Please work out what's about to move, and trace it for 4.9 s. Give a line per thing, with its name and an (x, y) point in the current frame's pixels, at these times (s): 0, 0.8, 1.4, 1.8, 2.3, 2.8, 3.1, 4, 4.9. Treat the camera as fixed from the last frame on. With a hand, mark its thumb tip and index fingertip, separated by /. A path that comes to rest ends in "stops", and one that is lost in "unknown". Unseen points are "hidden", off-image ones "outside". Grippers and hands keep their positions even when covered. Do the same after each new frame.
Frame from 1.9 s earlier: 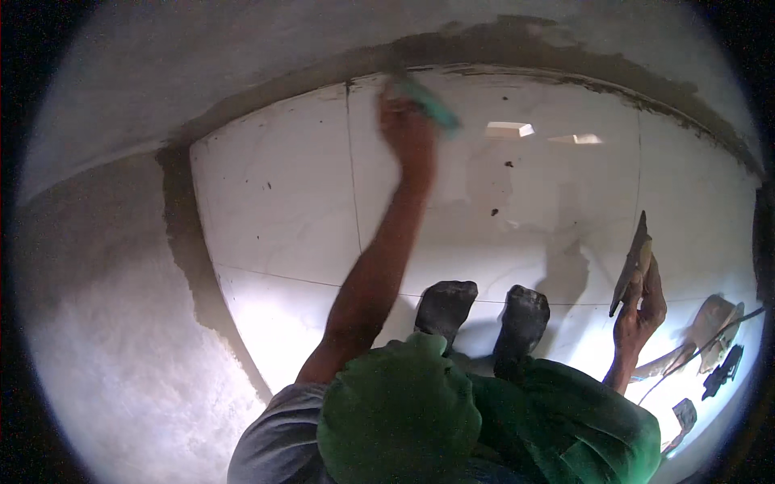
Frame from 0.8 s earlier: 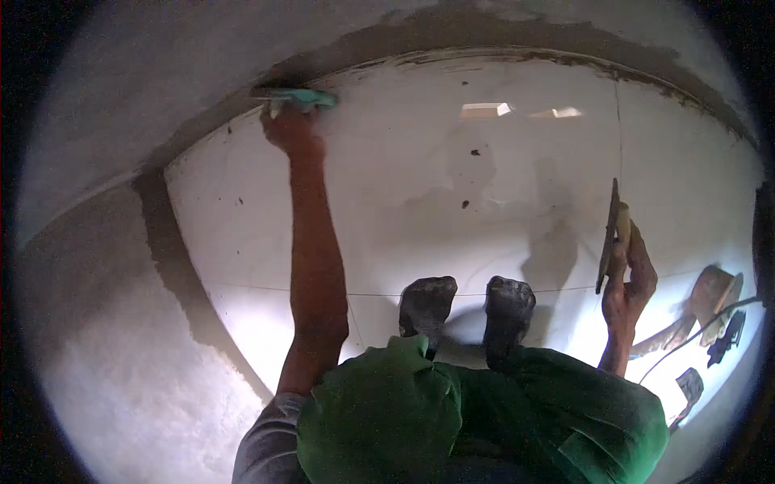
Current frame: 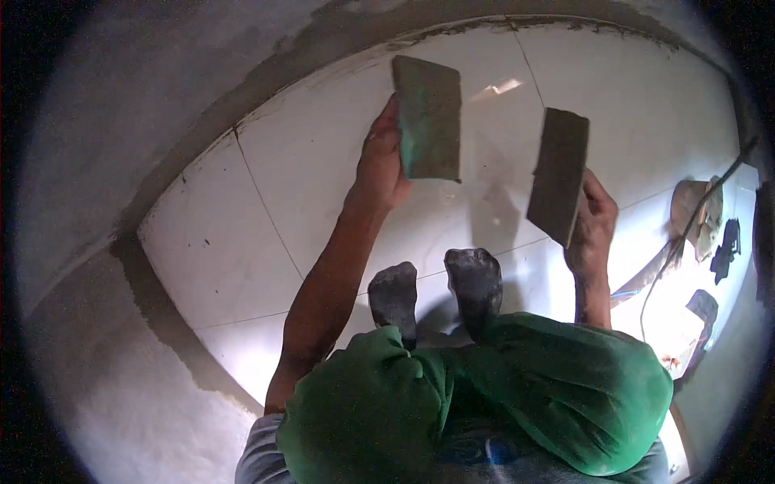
green plastering float: (429, 119) (461, 139) (444, 177) (399, 159) (415, 133) (383, 194) (346, 240) (394, 166) (371, 177)
wooden plastering float: (558, 177) (513, 171) (499, 176) (492, 194) (491, 178) (521, 129) (515, 151) (616, 268) (711, 254)
left hand: (411, 115)/(422, 89) (443, 171)/(458, 134) (427, 173)/(449, 161) (371, 163)/(402, 143) (416, 163)/(401, 124) (366, 208)/(370, 178) (328, 260)/(331, 226) (375, 154)/(388, 139) (363, 164)/(372, 153)
right hand: (578, 188)/(563, 161) (530, 189)/(504, 170) (525, 201)/(524, 155) (514, 210)/(512, 173) (505, 185)/(483, 172) (559, 157)/(514, 121) (538, 171)/(503, 141) (626, 289)/(611, 254) (712, 260)/(716, 255)

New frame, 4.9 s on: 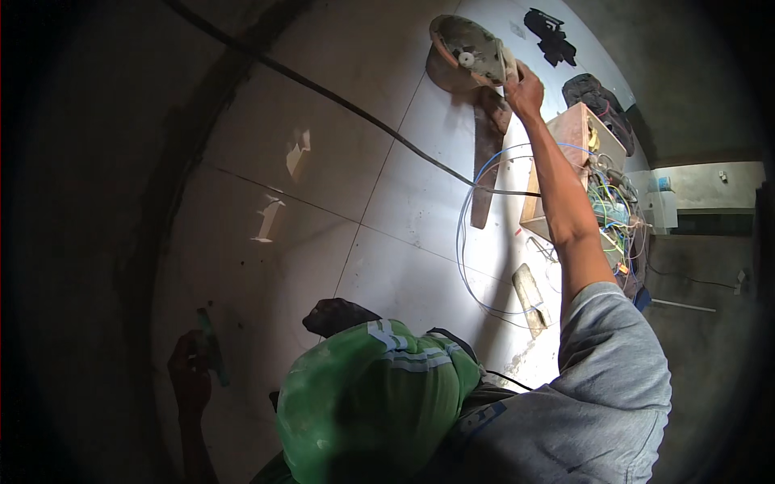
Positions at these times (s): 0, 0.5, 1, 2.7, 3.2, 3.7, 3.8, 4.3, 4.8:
green plastering float: (213, 347) (212, 324) (209, 333) (245, 450) (297, 462) (287, 468) (286, 465) outside (208, 476)
left hand: (201, 347)/(202, 335) (201, 325)/(202, 313) (199, 330)/(198, 320) (247, 459)/(240, 450) (299, 471)/(293, 461) (294, 475)/(284, 468) (295, 472)/(285, 466) outside (213, 481)/(212, 476)
right hand: (509, 69)/(511, 59) (512, 66)/(508, 63) (510, 71)/(514, 64) (95, 264)/(80, 253) unknown

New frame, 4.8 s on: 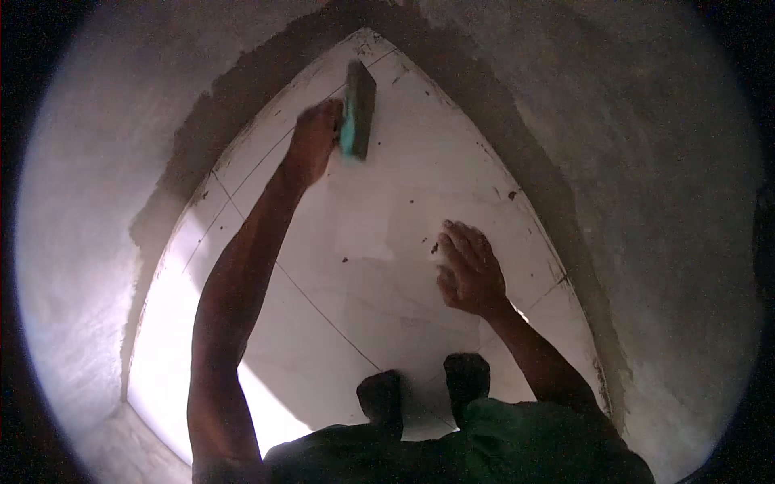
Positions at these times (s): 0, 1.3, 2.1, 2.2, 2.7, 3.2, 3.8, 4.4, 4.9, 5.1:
green plastering float: (357, 111) (413, 75) (398, 62) (432, 91) (478, 167) (399, 44) (402, 58) (404, 59) (413, 88) (402, 57)
left hand: (347, 116)/(350, 113) (403, 86)/(398, 82) (386, 66)/(383, 61) (419, 100)/(413, 94) (460, 160)/(464, 169) (385, 39)/(386, 40) (384, 43)/(386, 47) (392, 57)/(391, 55) (397, 85)/(403, 87) (393, 54)/(392, 56)

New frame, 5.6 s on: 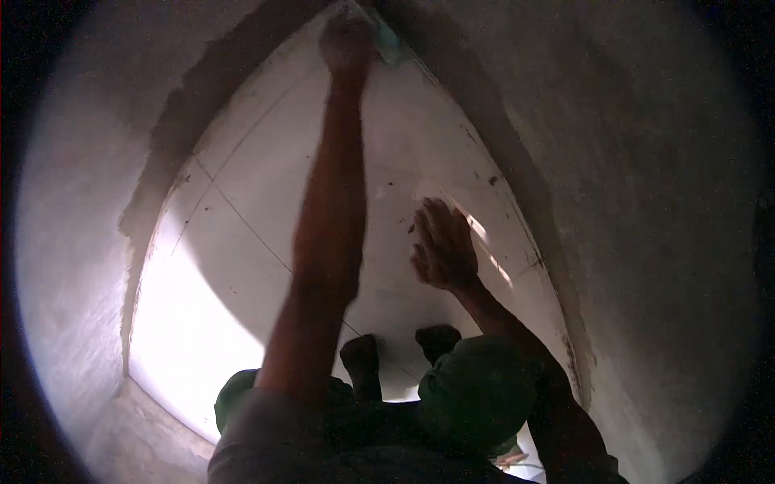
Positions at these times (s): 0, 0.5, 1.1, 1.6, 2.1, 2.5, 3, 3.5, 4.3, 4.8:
green plastering float: (380, 34) (498, 171) (402, 69) (527, 234) (534, 225) (481, 191) (491, 189) (534, 270) (542, 247) (521, 209)
left hand: (366, 24)/(360, 22) (479, 158)/(474, 148) (389, 30)/(379, 20) (517, 228)/(517, 214) (524, 221)/(520, 205) (475, 192)/(472, 175) (485, 180)/(486, 163) (535, 262)/(532, 244) (535, 243)/(532, 231) (507, 192)/(504, 176)
right hand: (418, 250)/(421, 215) (414, 252)/(422, 213) (529, 346)/(547, 336) (537, 346)/(554, 340) stops

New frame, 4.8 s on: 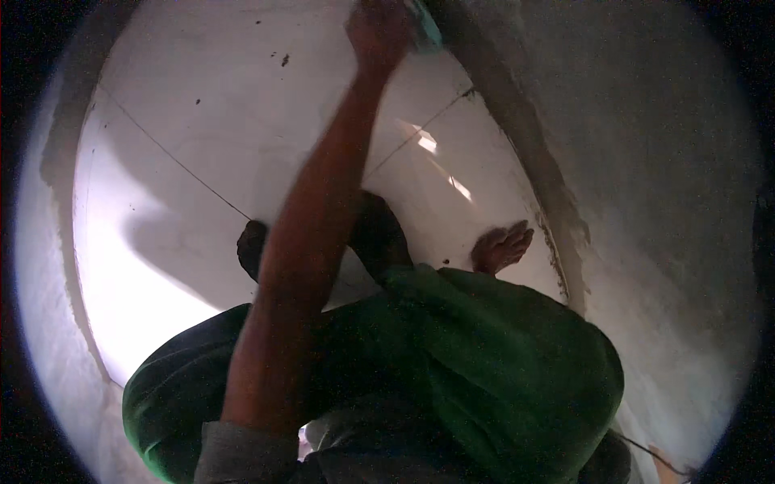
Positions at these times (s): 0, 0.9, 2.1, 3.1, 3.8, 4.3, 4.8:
green plastering float: (424, 23) (445, 141) (435, 84) outside outside (341, 3) outside
left hand: (398, 4)/outside (442, 121)/(446, 107) (416, 66)/(412, 51) outside outside outside outside
right hand: (505, 230)/(527, 224) (482, 211)/(502, 205) (349, 128)/(361, 93) (347, 130)/(352, 92) stops

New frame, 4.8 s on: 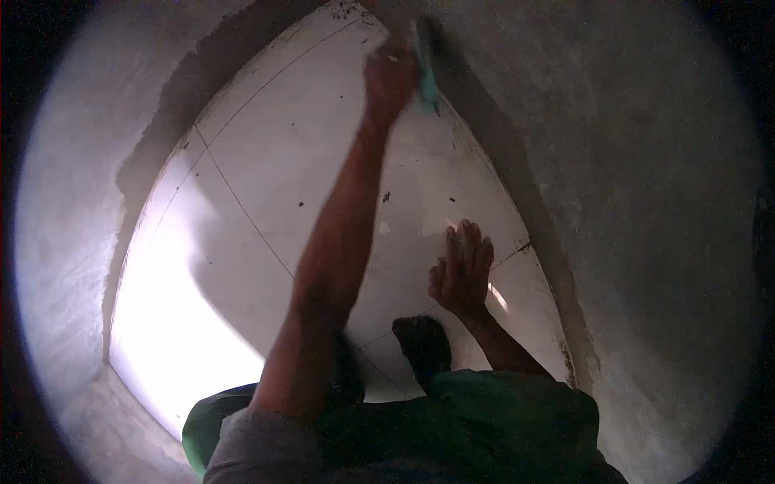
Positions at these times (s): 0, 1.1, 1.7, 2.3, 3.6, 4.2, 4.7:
green plastering float: (425, 67) (428, 69) (546, 311) (374, 201) (284, 46) (327, 9) (281, 39)
left hand: (410, 56)/(411, 44) (413, 54)/(419, 41) (536, 291)/(551, 278) (344, 202)/(371, 182) (218, 151)/(211, 141) (224, 157)/(217, 151) (227, 167)/(214, 154)
right hand: (444, 263)/(454, 230) (441, 262)/(455, 228) (440, 257)/(451, 230) (425, 204)/(404, 186) (300, 33)/(302, 22) (335, 15)/outside (293, 32)/(293, 18)

